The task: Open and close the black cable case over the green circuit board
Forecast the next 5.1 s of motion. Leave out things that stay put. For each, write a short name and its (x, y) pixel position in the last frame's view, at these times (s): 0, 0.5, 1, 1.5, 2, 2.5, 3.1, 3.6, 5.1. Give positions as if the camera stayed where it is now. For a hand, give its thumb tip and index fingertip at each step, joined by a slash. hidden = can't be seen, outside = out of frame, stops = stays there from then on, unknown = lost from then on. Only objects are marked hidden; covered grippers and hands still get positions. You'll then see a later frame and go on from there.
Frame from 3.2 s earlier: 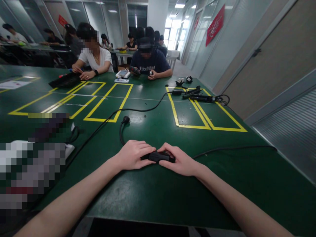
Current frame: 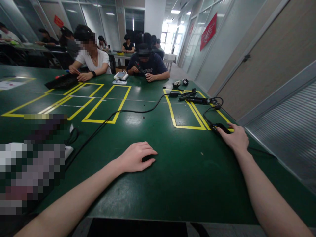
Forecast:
black case lid: (221, 126) (221, 126) (221, 126) (221, 126) (221, 126) hidden hidden hidden (154, 142)
black case base: hidden (220, 131) (220, 131) (220, 131) (220, 131) (200, 143) (152, 172) (155, 165) (155, 165)
green circuit board on black power cable: hidden (224, 129) (228, 128) (228, 125) (228, 126) (201, 139) (155, 161) (158, 156) (154, 157)
left hand: (154, 159)/(157, 157) (154, 159)/(157, 158) (155, 159)/(157, 157) (155, 159)/(157, 158) (155, 159)/(157, 158) (155, 159)/(157, 158) (159, 166)/(150, 160) (154, 163)/(155, 151) (155, 173)/(156, 149)

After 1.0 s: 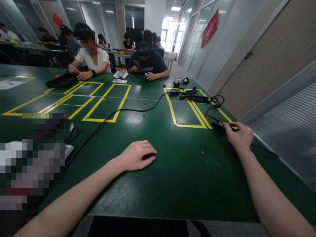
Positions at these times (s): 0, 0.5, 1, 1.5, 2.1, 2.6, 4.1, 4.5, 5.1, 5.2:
black case lid: (219, 126) (219, 126) (219, 126) hidden hidden hidden (155, 141) stops
black case base: (220, 130) (220, 130) (220, 130) (201, 141) (152, 170) (155, 163) stops
green circuit board on black power cable: (229, 126) (229, 124) (229, 124) (201, 138) (155, 160) (159, 155) (155, 156) (156, 153) (155, 148) (156, 149)
left hand: (155, 158)/(157, 156) (155, 158)/(157, 157) (155, 158)/(157, 157) (155, 157)/(157, 157) (159, 164)/(151, 158) (155, 162)/(155, 150) (155, 172)/(156, 148) (155, 158)/(154, 147) (150, 143)/(149, 146) (150, 143)/(147, 147)
right hand: (225, 124)/(226, 125) (233, 123)/(233, 123) (230, 124)/(232, 124) unknown

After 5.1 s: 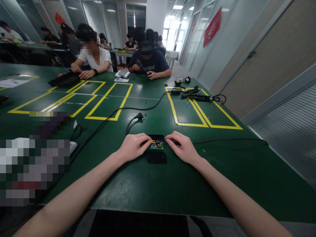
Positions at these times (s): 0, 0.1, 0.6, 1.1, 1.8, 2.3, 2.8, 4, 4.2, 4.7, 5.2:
green circuit board on black power cable: (157, 145) (158, 147) (156, 157) (156, 155) (157, 158) (157, 159) (159, 159) (157, 155) (158, 156) (158, 155) (157, 152)
left hand: (152, 141)/(150, 144) (152, 141)/(148, 145) (152, 143)/(144, 151) (146, 135)/(143, 141) (149, 138)/(142, 148) (152, 142)/(143, 152) (150, 136)/(143, 148) (148, 140)/(144, 149) (150, 139)/(145, 149) (156, 161)/(152, 151) (155, 158)/(152, 149)
right hand: (166, 141)/(164, 142) (168, 141)/(168, 146) (164, 151)/(166, 157) (167, 143)/(166, 147) (165, 148)/(166, 151) (166, 148)/(165, 150) (168, 144)/(169, 147) (164, 146)/(163, 145) (165, 146)/(164, 145) (169, 152)/(171, 155) (170, 156)/(174, 157)

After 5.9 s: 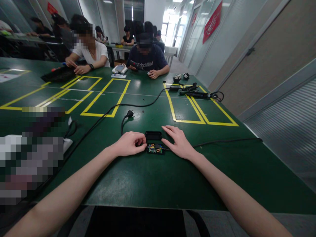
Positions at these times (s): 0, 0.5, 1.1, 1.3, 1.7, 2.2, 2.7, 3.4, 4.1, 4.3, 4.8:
black case lid: (154, 136) (154, 138) (156, 141) (157, 140) (157, 141) (157, 142) (157, 145) (156, 148) stops
left hand: (145, 146)/(142, 147) (145, 139)/(147, 136) (145, 140)/(148, 137) (146, 140)/(151, 136) (146, 141)/(151, 138) (146, 142)/(151, 140) (145, 140)/(150, 141) (151, 145)/(151, 145) (157, 151)/(156, 149) (156, 155)/(156, 148) (154, 153)/(158, 144)
right hand: (164, 139)/(160, 130) (161, 142)/(157, 135) (163, 144)/(159, 141) (165, 142)/(161, 139) (164, 144)/(161, 139) (166, 145)/(162, 141) (166, 144)/(162, 141) (160, 148)/(158, 148) (162, 143)/(162, 147) (164, 146)/(162, 149) (158, 152)/(160, 148)

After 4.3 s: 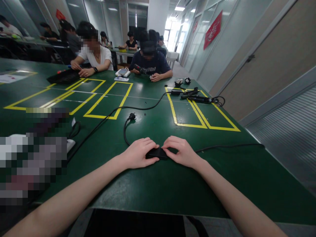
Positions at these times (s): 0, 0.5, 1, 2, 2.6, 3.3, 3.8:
black case lid: (157, 152) (159, 150) (159, 149) (160, 148) (161, 149) (159, 150) (166, 146)
black case base: (159, 157) (159, 155) (159, 153) (160, 152) (161, 153) (159, 154) (164, 150)
green circuit board on black power cable: (158, 155) (159, 153) (159, 151) (160, 150) (160, 151) (158, 152) (165, 149)
left hand: (157, 159)/(157, 152) (155, 156)/(159, 147) (156, 154)/(158, 147) (155, 154)/(160, 144) (156, 154)/(161, 147) (157, 157)/(162, 141) (155, 150)/(164, 140)
right hand: (165, 149)/(163, 153) (159, 156)/(161, 151) (160, 154)/(157, 148) (160, 153)/(159, 148) (161, 154)/(162, 151) (163, 152)/(161, 152) (163, 152)/(162, 145)

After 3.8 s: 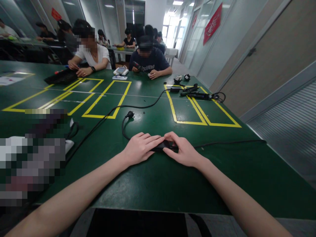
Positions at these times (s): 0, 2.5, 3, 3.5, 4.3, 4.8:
black case lid: (165, 144) hidden hidden (224, 123) (224, 123) (208, 124)
black case base: (163, 149) hidden hidden (223, 128) (223, 128) (204, 129)
green circuit board on black power cable: (164, 147) hidden hidden hidden (225, 123) (209, 123)
left hand: (155, 148)/(163, 139) (153, 145)/(155, 143) (153, 145)/(155, 144) stops

